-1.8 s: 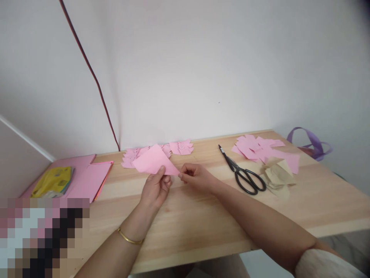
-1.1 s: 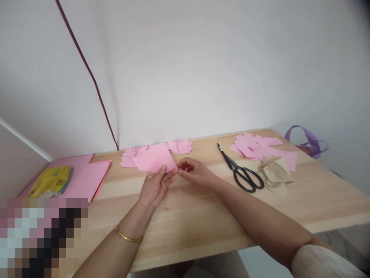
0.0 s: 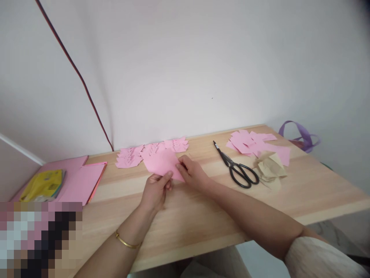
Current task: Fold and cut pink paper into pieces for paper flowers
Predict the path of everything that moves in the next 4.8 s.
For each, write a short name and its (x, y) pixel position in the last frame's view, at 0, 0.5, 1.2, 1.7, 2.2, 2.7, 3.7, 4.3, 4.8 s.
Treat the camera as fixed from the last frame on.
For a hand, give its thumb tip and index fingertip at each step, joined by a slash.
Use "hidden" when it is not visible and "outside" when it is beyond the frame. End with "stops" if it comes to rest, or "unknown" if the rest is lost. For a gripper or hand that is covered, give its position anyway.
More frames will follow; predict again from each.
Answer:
folded pink paper: (163, 164) (168, 169) (172, 176) (173, 176) (174, 176) (175, 178) (171, 202) (166, 220) (167, 214)
left hand: (173, 172)/(168, 179) (145, 164)/(147, 171) (185, 196)/(184, 198) (185, 197)/(188, 195) (190, 201)/(193, 190) (186, 202)/(185, 198) (201, 231)/(186, 216) (202, 256)/(187, 227) (199, 262)/(187, 227)
right hand: (178, 166)/(180, 168) (180, 167)/(184, 170) (183, 176)/(185, 176) (194, 184)/(194, 184) (200, 188)/(200, 185) (201, 188)/(202, 184) (195, 177)/(196, 176) (186, 214)/(183, 211) (187, 203)/(186, 201)

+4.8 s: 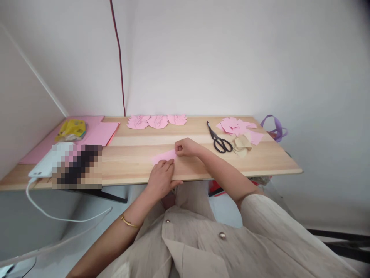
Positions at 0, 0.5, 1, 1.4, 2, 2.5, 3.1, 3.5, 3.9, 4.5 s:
folded pink paper: (164, 157) (165, 157) (164, 160) (163, 161) (165, 159) (165, 167) (165, 170) (162, 176) (160, 164) (172, 130)
left hand: (181, 181)/(176, 165) (179, 183)/(176, 166) (172, 184)/(172, 172) (169, 185)/(171, 173) (168, 185)/(170, 174) (162, 188)/(168, 179) (162, 186)/(157, 191) (163, 183)/(162, 183) (161, 171)/(159, 170) (173, 131)/(171, 129)
right hand: (179, 154)/(178, 153) (184, 143)/(183, 143) (177, 156)/(177, 157) (173, 166)/(174, 158) (183, 144)/(182, 140) (174, 165)/(172, 159) (176, 165)/(174, 163) (173, 174)/(172, 166) (170, 162)/(171, 161) (179, 130)/(180, 134)

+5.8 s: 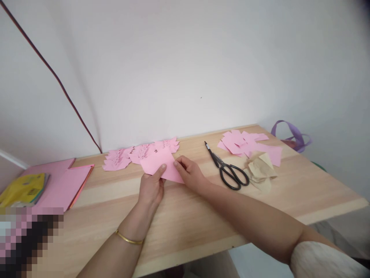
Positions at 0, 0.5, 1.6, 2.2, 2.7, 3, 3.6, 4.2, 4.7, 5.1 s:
folded pink paper: (161, 164) (164, 162) (168, 179) (173, 172) (171, 178) (169, 178) (173, 175) (170, 177) (168, 161) (166, 165)
left hand: (166, 164)/(161, 158) (173, 169)/(172, 169) (157, 166)/(157, 168) (177, 187)/(182, 189) (164, 188)/(168, 189) (151, 186)/(151, 187) (172, 189)/(174, 191) (157, 191)/(156, 192) (159, 172)/(157, 166) (167, 169)/(166, 161)
right hand: (176, 163)/(176, 168) (180, 160)/(180, 165) (178, 172)/(181, 175) (182, 173)/(183, 173) (180, 174)/(182, 171) (181, 173)/(181, 171) (180, 174)/(181, 170) (180, 174)/(180, 170) (182, 158)/(185, 163) (177, 166)/(181, 167)

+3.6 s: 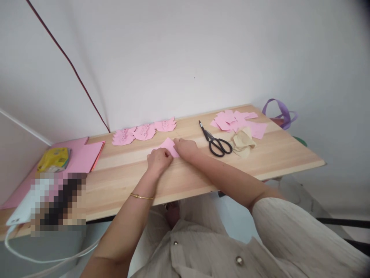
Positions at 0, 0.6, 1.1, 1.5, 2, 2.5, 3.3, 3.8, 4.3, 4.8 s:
folded pink paper: (169, 147) (167, 149) (164, 134) (162, 137) (163, 138) (165, 157) stops
left hand: (169, 157)/(170, 159) (156, 159)/(155, 160) (156, 141)/(156, 138) (163, 139)/(163, 135) (156, 140)/(156, 140) (153, 169)/(160, 165) (153, 163)/(151, 169) stops
right hand: (175, 147)/(176, 144) (175, 146)/(176, 144) (176, 132)/(178, 136) (171, 137)/(174, 139) (173, 137)/(173, 138) (177, 156)/(175, 159) (172, 159)/(180, 158) stops

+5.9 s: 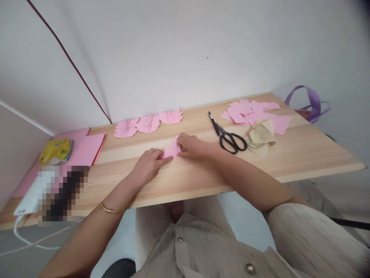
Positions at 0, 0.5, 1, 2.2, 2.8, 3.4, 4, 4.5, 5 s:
folded pink paper: (171, 150) (169, 151) (169, 151) (161, 168) (170, 188) (152, 148) (166, 140) (172, 141) (172, 148)
left hand: (161, 162)/(172, 159) (159, 163)/(169, 161) (159, 166)/(166, 163) (178, 220)/(169, 176) (162, 219)/(161, 171) (152, 148)/(151, 151) (159, 130)/(157, 132) (164, 135)/(166, 136) (166, 139)/(171, 139)
right hand: (180, 155)/(180, 149) (178, 156)/(175, 160) (183, 159)/(180, 164) (168, 201)/(162, 175) (177, 205)/(176, 199) (159, 146)/(163, 148) (171, 133)/(174, 137) (171, 134)/(174, 135) (169, 140)/(171, 141)

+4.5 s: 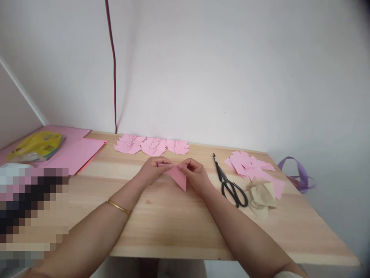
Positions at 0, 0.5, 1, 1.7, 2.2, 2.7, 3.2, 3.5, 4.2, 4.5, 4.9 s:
folded pink paper: (179, 175) (176, 182) (175, 175) (176, 171) (183, 179) (176, 170) (174, 167) (175, 164) (177, 157) stops
left hand: (173, 166)/(173, 167) (172, 171)/(178, 172) (161, 169)/(163, 171) (163, 160)/(165, 161) (171, 166)/(172, 167) (167, 161)/(165, 162) (163, 157)/(163, 159) (164, 158)/(164, 157) (168, 165)/(170, 151) (167, 162)/(166, 152) (169, 163)/(166, 154)
right hand: (180, 167)/(182, 168) (176, 173)/(177, 174) (180, 168)/(182, 170) (184, 164)/(185, 167) (178, 171)/(178, 167) (183, 165)/(181, 169) (185, 163)/(181, 168) (186, 163)/(183, 163) (188, 163)/(184, 163) (194, 158)/(189, 155) (185, 162)/(185, 172)

